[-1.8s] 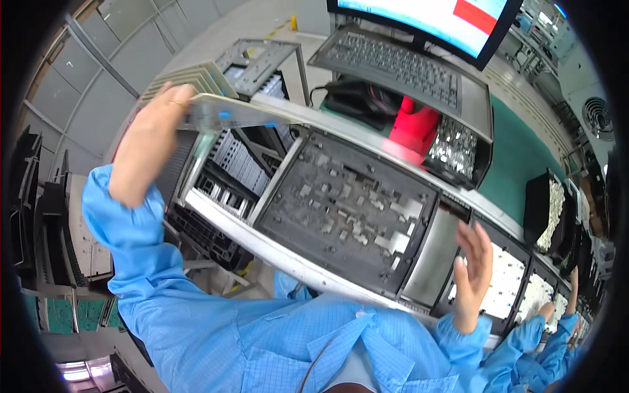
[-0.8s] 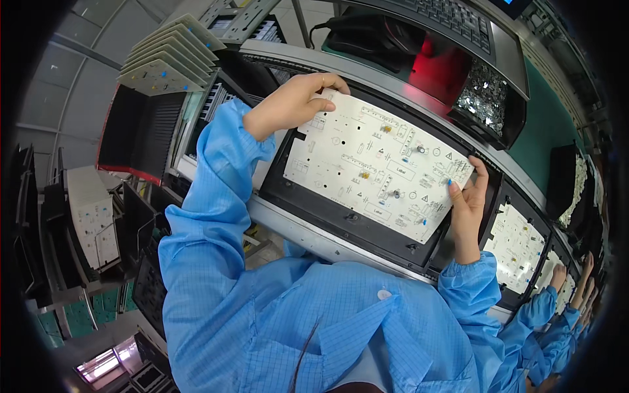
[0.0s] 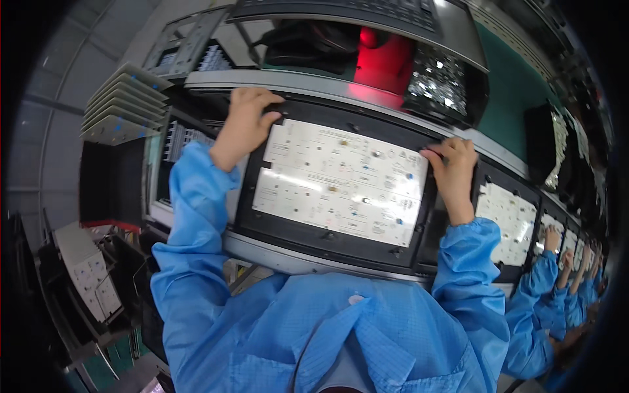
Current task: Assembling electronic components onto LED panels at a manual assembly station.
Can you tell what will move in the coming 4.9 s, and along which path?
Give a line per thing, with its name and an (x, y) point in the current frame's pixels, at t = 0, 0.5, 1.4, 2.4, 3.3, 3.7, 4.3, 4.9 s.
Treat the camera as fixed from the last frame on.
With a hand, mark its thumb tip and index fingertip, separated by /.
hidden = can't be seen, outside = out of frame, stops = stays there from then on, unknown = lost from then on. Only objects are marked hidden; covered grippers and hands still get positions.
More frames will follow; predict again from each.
left hand: (274, 115)/(279, 100) (280, 112)/(268, 106) (292, 118)/(277, 120) (269, 136)/(269, 121) (238, 172)/(250, 163) (252, 201)/(260, 183) (261, 190)/(264, 185) (250, 210)/(259, 204)
right hand: (426, 152)/(433, 148) (377, 142)/(382, 131) (355, 135)/(351, 130) (441, 186)/(443, 172) (423, 228)/(429, 221) (426, 224)/(429, 216) (427, 224)/(428, 222) (396, 248)/(404, 250)

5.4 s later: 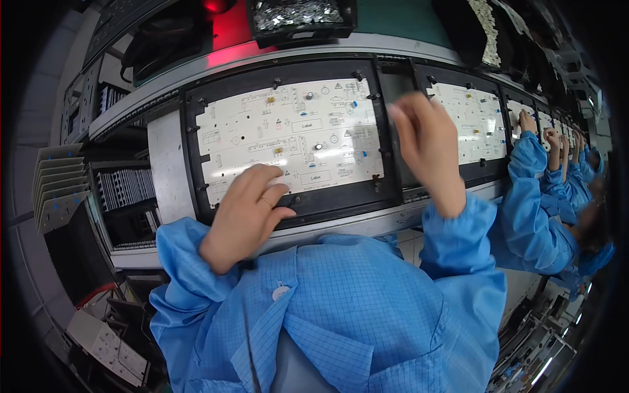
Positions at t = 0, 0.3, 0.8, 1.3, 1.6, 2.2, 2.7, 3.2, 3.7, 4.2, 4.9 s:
bunch of small metal terminals: hidden hidden (287, 3) (309, 90) (326, 127) (333, 130) stops
left hand: (285, 213)/(283, 191) (282, 205)/(290, 195) (205, 186)/(199, 167) (205, 206)/(197, 192) (199, 205)/(191, 191) (310, 148)/(314, 133) (314, 130)/(316, 121) (319, 85)/(315, 82) (326, 87)/(323, 86) (335, 87)/(332, 80) (330, 126)/(328, 123)
right hand: (396, 111)/(400, 110) (320, 14)/(315, 9) (295, 6)/(293, 5) (317, 82)/(308, 82) (346, 112)/(332, 108) (352, 130)/(351, 125) (356, 121)/(353, 116) (378, 102)/(374, 104) (385, 97)/(380, 99) (381, 93)/(378, 92) (350, 87)/(352, 85)

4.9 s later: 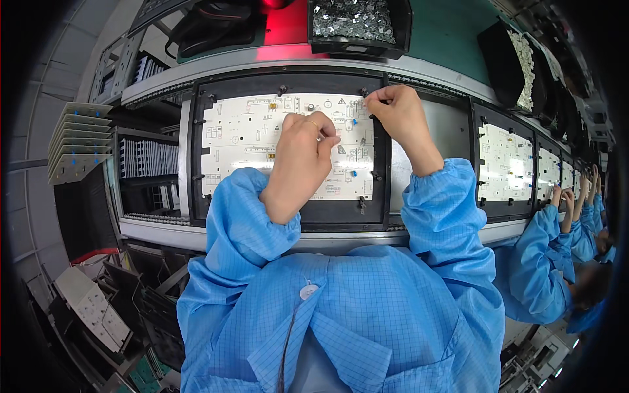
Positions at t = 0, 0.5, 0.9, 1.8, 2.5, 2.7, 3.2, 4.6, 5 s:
left hand: (335, 142)/(334, 138) (322, 132)/(317, 129) (321, 129)/(316, 126) (309, 123)/(308, 113) (294, 130)/(295, 122) (296, 122)/(299, 116) (347, 101)/(348, 98) (345, 148)/(345, 144) (302, 138)/(299, 135)
right hand: (370, 103)/(373, 101) (366, 103)/(368, 105) (371, 103)/(373, 102) (371, 99)/(374, 99) (376, 137)/(376, 131) (372, 141)/(372, 134) (390, 128)/(396, 127) (378, 105)/(381, 95) (381, 102)/(387, 87)

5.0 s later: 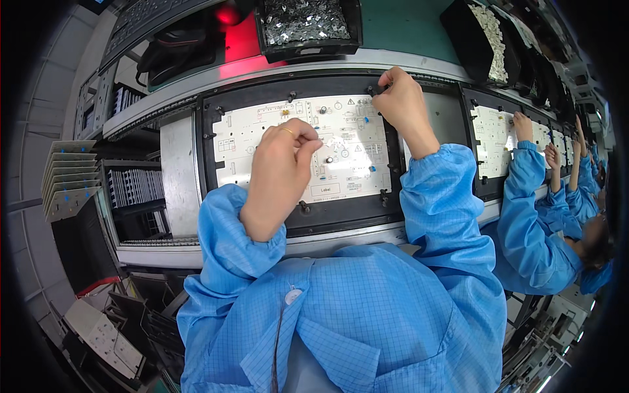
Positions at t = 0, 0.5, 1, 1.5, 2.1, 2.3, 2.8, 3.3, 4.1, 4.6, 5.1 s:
left hand: (315, 143)/(311, 140) (300, 143)/(302, 138) (358, 150)/(359, 141) (362, 151)/(363, 147) (321, 138)/(323, 128) (337, 143)/(337, 133) (329, 127)/(332, 124) (309, 127)/(312, 128) (361, 149)/(359, 143) (364, 149)/(362, 142) (290, 148)/(287, 132)
right hand: (380, 98)/(384, 84) (349, 147)/(352, 141) (407, 132)/(406, 133) (414, 128)/(415, 128) (387, 146)/(389, 148) (384, 148)/(385, 151) (382, 146)/(384, 152) (346, 139)/(344, 131) (420, 131)/(418, 129) (400, 135)/(397, 133) (387, 142)/(387, 137)

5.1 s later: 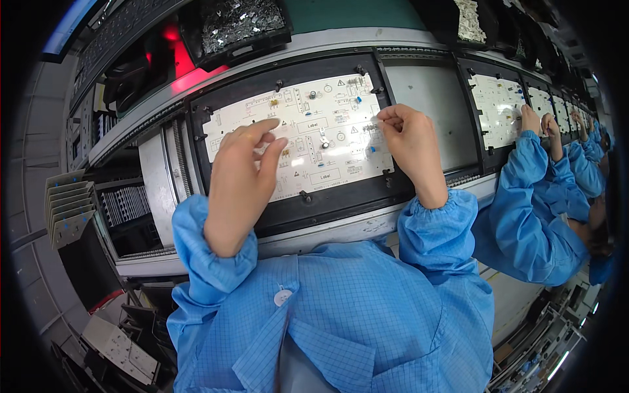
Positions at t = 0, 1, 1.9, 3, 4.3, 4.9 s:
white circuit board panel: (295, 140) (302, 140) (286, 145) (314, 130) stops
black carrier tray: (295, 142) (300, 143) (288, 147) (321, 132) stops
black carrier tray: hidden hidden hidden (125, 350) (142, 346) (106, 219)
bunch of small metal terminals: hidden (333, 131) (225, 26) hidden hidden hidden
left hand: (281, 142)/(275, 125) (180, 173)/(180, 166) (205, 185)/(206, 167) (125, 236)/(105, 228) (165, 362)/(161, 362) (81, 263)/(99, 238)
right hand: (384, 122)/(384, 116) (344, 132)/(336, 122) (242, 18)/(236, 15) (171, 238)/(164, 232) (144, 250)/(134, 243) (177, 192)/(181, 149)

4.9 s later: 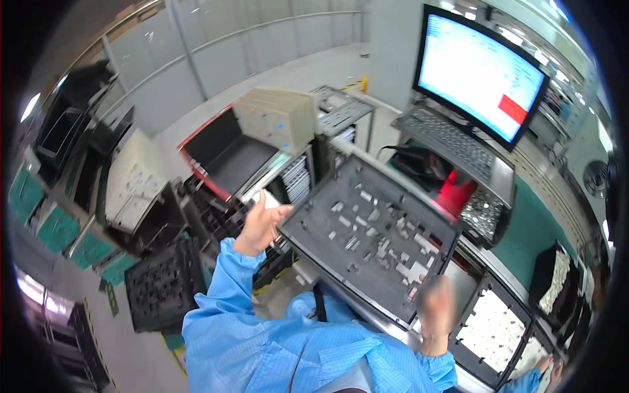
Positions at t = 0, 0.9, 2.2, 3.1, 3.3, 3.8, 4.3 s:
black carrier tray: (370, 239) (389, 255) (389, 268) stops
white circuit board panel: (263, 126) (263, 126) (412, 227) (405, 252) (404, 254) (405, 257) (410, 259)
left hand: (255, 189)/(298, 211) (311, 187)/(303, 183) (413, 211)/(429, 206) (389, 204)/(398, 199) (388, 204)/(398, 199) (390, 204)/(398, 201) (391, 258)/(411, 247)
right hand: (427, 294)/(441, 272) (443, 298)/(445, 290) (463, 235)/(463, 219) (468, 266)/(470, 259) (465, 265)/(467, 259) (462, 267)/(465, 259) (446, 303)/(451, 294)

